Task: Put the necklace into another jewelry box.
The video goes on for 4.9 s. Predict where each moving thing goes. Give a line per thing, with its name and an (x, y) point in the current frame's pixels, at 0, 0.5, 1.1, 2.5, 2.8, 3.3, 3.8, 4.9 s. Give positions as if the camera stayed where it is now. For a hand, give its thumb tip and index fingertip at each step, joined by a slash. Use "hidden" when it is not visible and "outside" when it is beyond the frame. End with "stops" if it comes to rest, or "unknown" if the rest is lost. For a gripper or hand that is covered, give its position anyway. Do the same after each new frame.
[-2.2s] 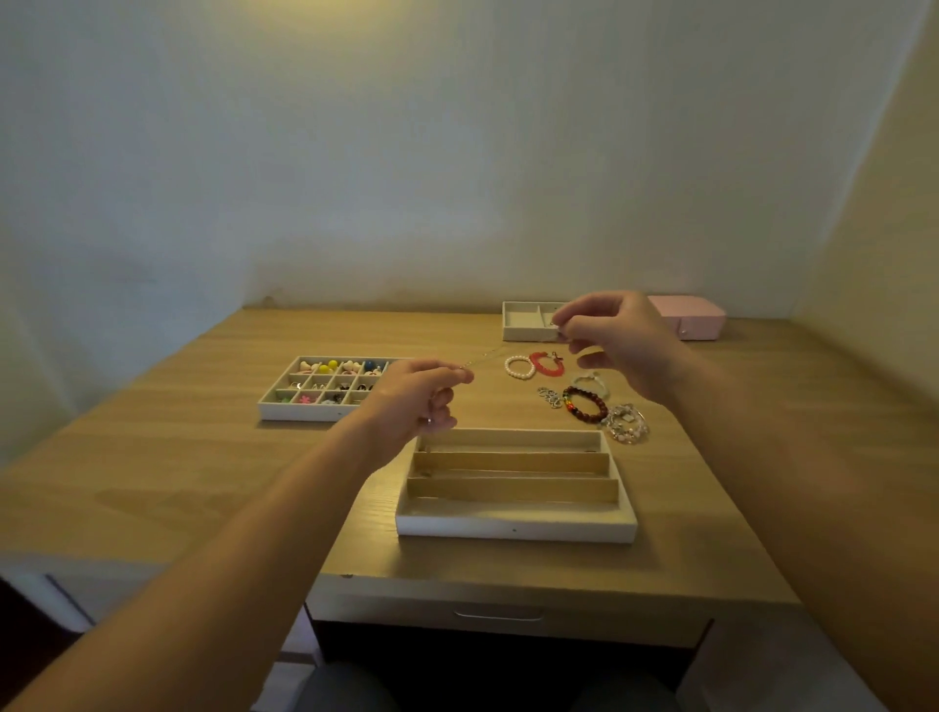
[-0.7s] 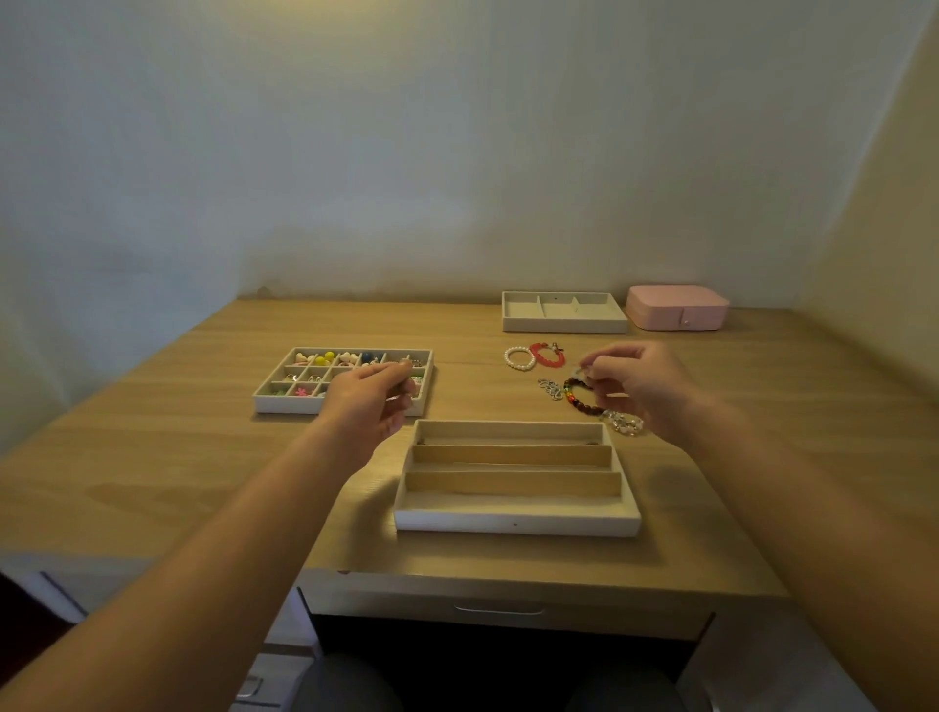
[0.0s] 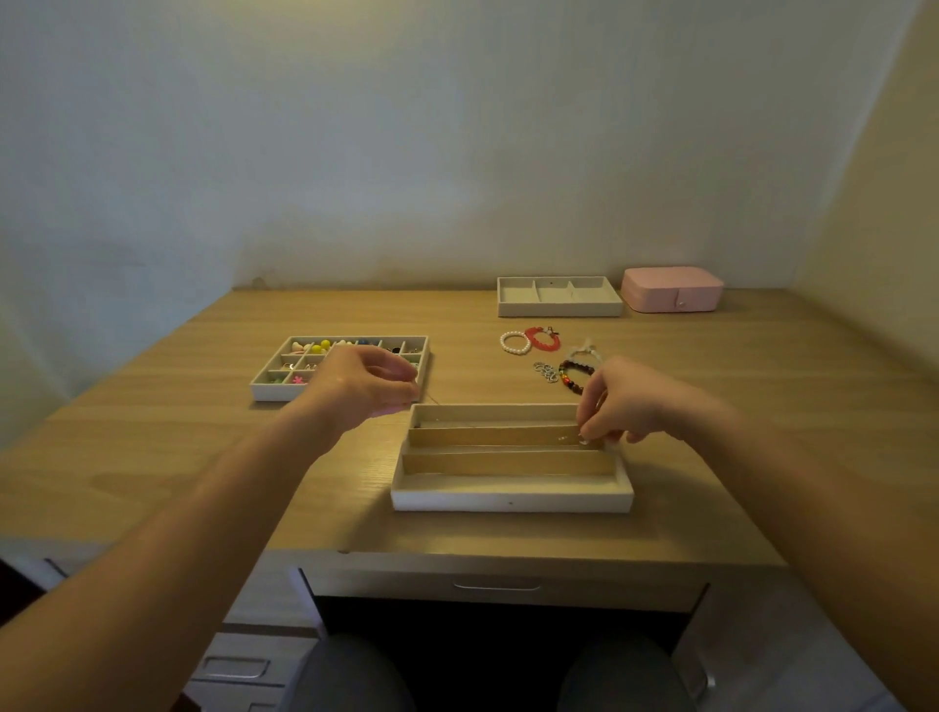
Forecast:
silver necklace with pendant: (499, 437) (506, 446) (505, 448) stops
thin silver chain necklace: (546, 371) (546, 371) (546, 371) (546, 371) (546, 371) (546, 371) (546, 371) (506, 357)
left hand: (419, 396)/(415, 377) (438, 408)/(433, 393) (424, 433)/(432, 425) (409, 468)/(423, 458) (410, 470)/(420, 465) (410, 471)/(422, 468) (461, 411)/(442, 417) (492, 334)/(495, 322)
right hand: (584, 432)/(579, 428) (585, 444)/(581, 425) (590, 425)/(577, 427) (596, 468)/(578, 458) (607, 478)/(588, 466) (608, 472)/(590, 466) (555, 394)/(563, 400) (507, 341)/(506, 342)

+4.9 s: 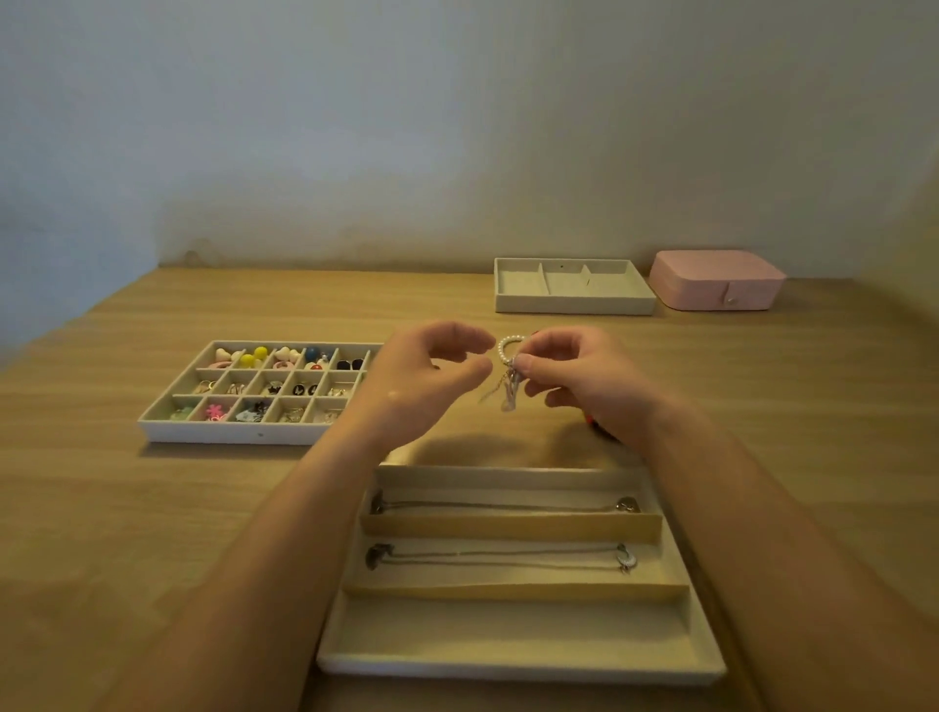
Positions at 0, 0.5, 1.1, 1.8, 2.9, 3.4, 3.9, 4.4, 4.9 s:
thin silver chain necklace: (509, 386) (503, 390) (499, 448) (484, 353) (502, 395) (510, 577) (511, 597) stops
left hand: (490, 359)/(494, 339) (501, 371)/(498, 359) (447, 363)/(479, 373) (396, 307)/(384, 346) (394, 418)/(390, 392) (366, 592)/(378, 574) (371, 601)/(384, 606) (377, 591)/(390, 584) (367, 615)/(395, 640)
right hand: (512, 365)/(509, 364) (515, 355)/(506, 344) (546, 323)/(522, 306) (581, 312)/(555, 310) (609, 399)/(610, 369) (660, 596)/(649, 576) (657, 601)/(649, 602) (654, 577)/(646, 577) (660, 605)/(636, 618)

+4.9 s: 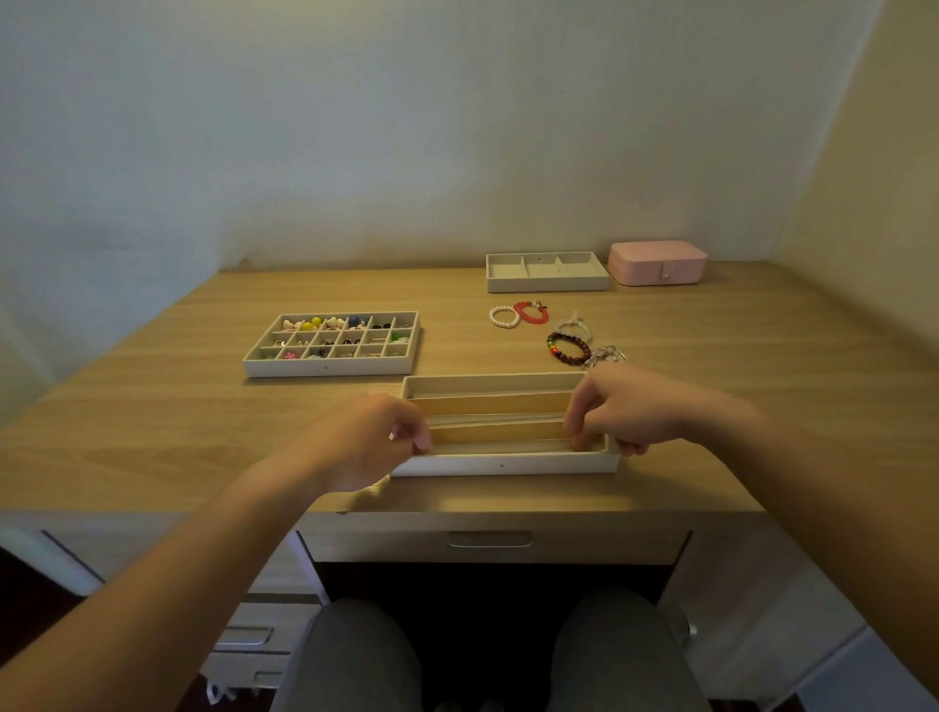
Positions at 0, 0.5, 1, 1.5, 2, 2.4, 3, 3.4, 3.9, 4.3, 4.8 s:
white tray with long slots: (502, 424) (502, 424) (502, 424) (502, 424) (502, 424) (502, 424) (502, 424) (502, 424) (472, 444) (392, 341) (366, 324)
white grid tray of earrings: (333, 344) (333, 344) (333, 344) (333, 344) (345, 335) (407, 322) (502, 398) (504, 401) (472, 381) (387, 296) (367, 289)
left hand: (411, 441)/(429, 451) (406, 436)/(423, 444) (360, 388)/(365, 380) (263, 346)/(233, 345) (284, 324)/(275, 345) (326, 317)/(334, 333) (386, 388)/(398, 405) (392, 387)/(406, 399) (363, 367)/(374, 372) (300, 296)/(307, 300) (302, 285)/(298, 290)
right hand: (584, 429)/(570, 437) (585, 422)/(571, 435) (556, 349)/(540, 355) (411, 324)/(413, 332) (411, 313)/(414, 324) (486, 291)/(484, 309) (602, 376)/(595, 391) (602, 384)/(595, 405) (571, 374)/(561, 385) (461, 282)/(463, 301) (433, 273)/(435, 294)

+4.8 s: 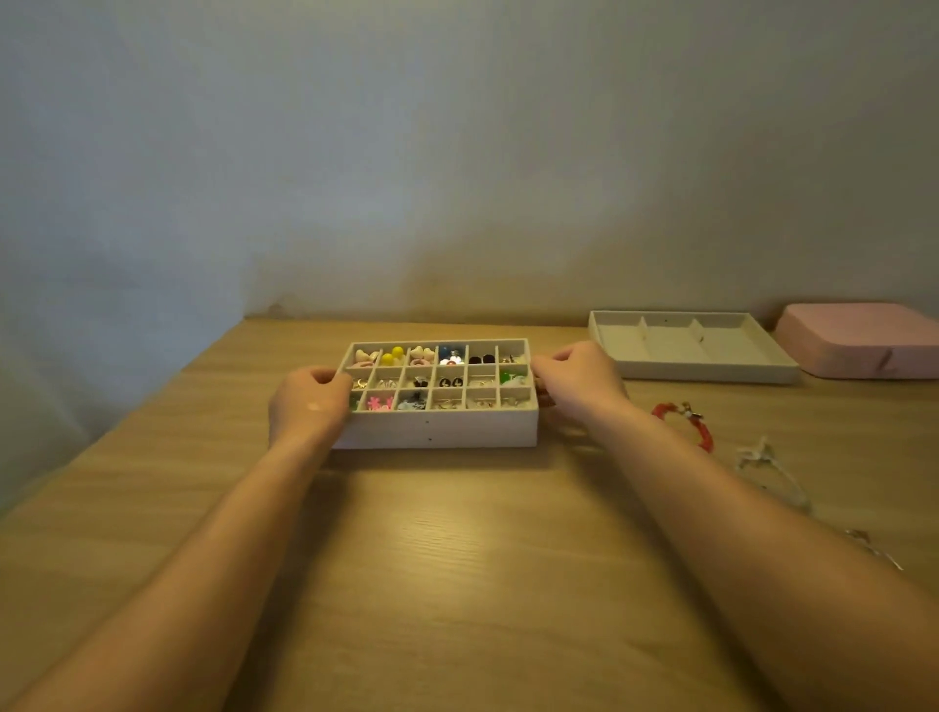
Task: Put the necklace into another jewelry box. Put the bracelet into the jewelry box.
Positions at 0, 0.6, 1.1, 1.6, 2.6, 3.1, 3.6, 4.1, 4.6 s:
white three-compartment tray: (690, 345) (693, 342) (690, 331) (715, 426) (642, 708) (706, 658) (732, 693) stops
dark bracelet with colorful beads: (786, 528) (786, 528) (786, 528) (786, 528) (769, 518) (700, 477) (604, 516) (601, 581) (596, 617)
left hand: (343, 371)/(337, 372) (650, 339)/(612, 323) (634, 321)/(610, 315) (624, 356)/(572, 371) (503, 583)/(446, 620) (564, 522)/(546, 519) (590, 498)/(589, 496) (578, 560)/(591, 565) (560, 567)/(589, 583)
right hand: (533, 359)/(533, 387) (769, 357)/(785, 337) (782, 336)/(788, 332) (873, 346)/(855, 317) (766, 543)/(775, 534) (726, 432)/(702, 434) (607, 473)/(592, 480) (616, 582)/(598, 573) (642, 585)/(591, 581)

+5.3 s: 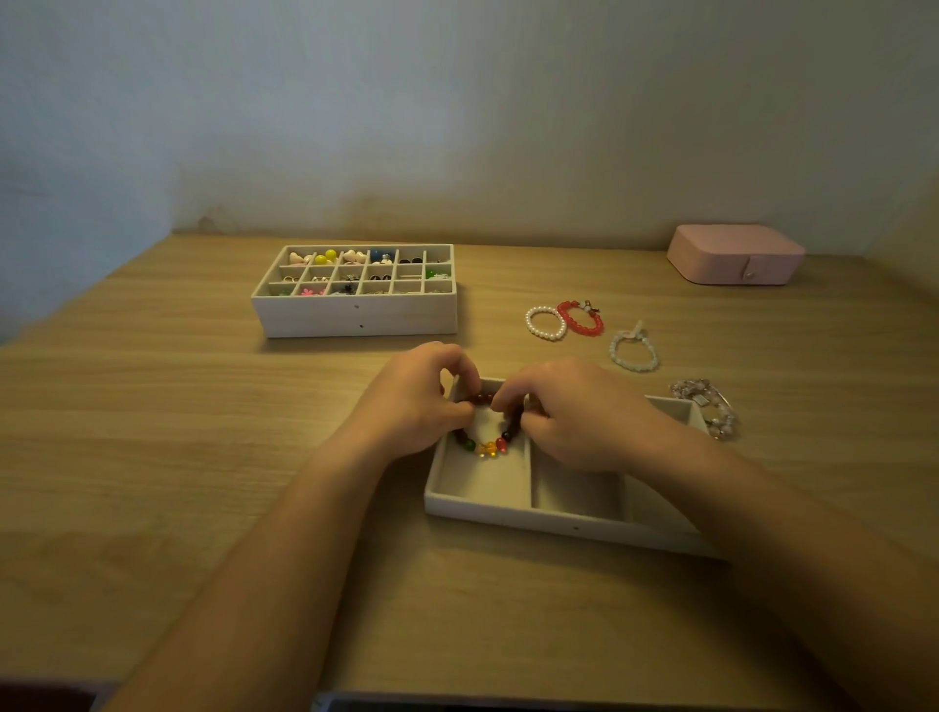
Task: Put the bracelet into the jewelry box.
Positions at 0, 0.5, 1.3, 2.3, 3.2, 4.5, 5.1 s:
silver charm bracelet: (704, 407) (704, 407) (708, 410) (696, 322) (528, 382) (482, 463) (490, 482)
left hand: (476, 410)/(481, 388) (497, 437)/(489, 412) (584, 351)/(568, 353) (680, 337)/(676, 316) (520, 355)/(517, 374) (473, 433)/(470, 432) (462, 464)/(476, 473)
right hand: (518, 405)/(484, 402) (522, 409)/(486, 417) (705, 397)/(715, 386) (693, 272)/(684, 255) (543, 377)/(540, 356) (494, 431)/(493, 430) (504, 453)/(479, 450)

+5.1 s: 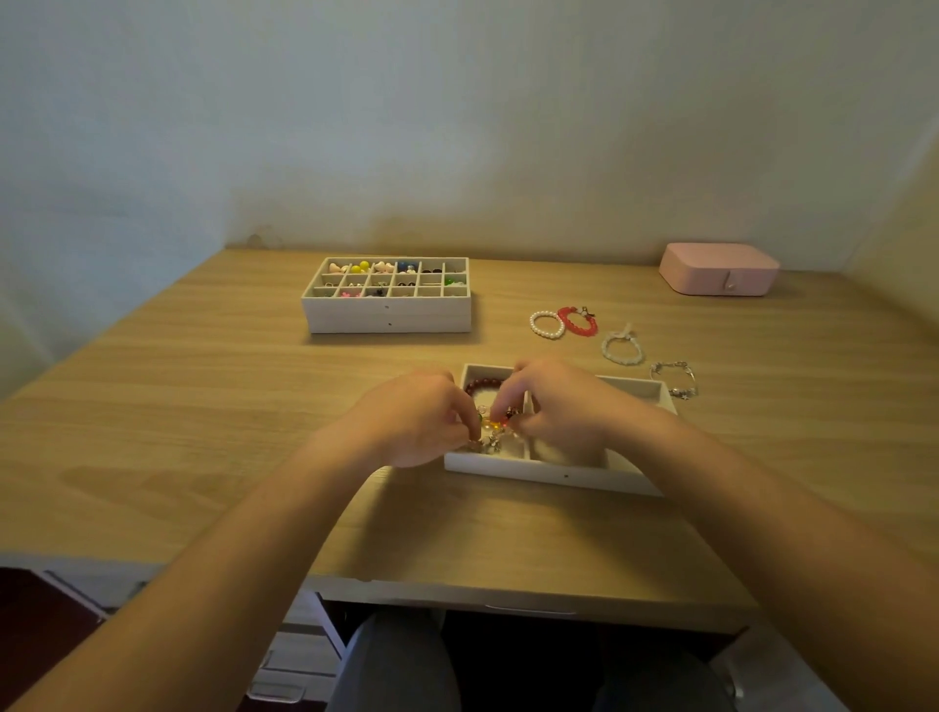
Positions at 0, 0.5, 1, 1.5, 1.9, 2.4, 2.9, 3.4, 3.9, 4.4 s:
white pearl bracelet: (546, 324) (546, 324) (546, 324) (546, 324) (546, 324) (546, 324) (536, 331) (563, 318) (579, 339) (578, 355)
left hand: (473, 426)/(485, 434) (475, 421)/(481, 433) (473, 404)/(480, 407) (486, 407)/(476, 407) (481, 419)/(470, 415) (501, 349)/(489, 356) (541, 304)/(541, 319) (560, 328)/(554, 310) (561, 330)/(565, 323) (559, 338)/(562, 323)
right hand: (508, 421)/(487, 418) (515, 430)/(503, 450) (511, 421)/(499, 440) (513, 416)/(495, 427) (504, 420)/(493, 436) (557, 334)/(537, 334) (540, 341)/(534, 337) (572, 301)/(555, 290) (591, 332)/(578, 314) (585, 343)/(574, 334)

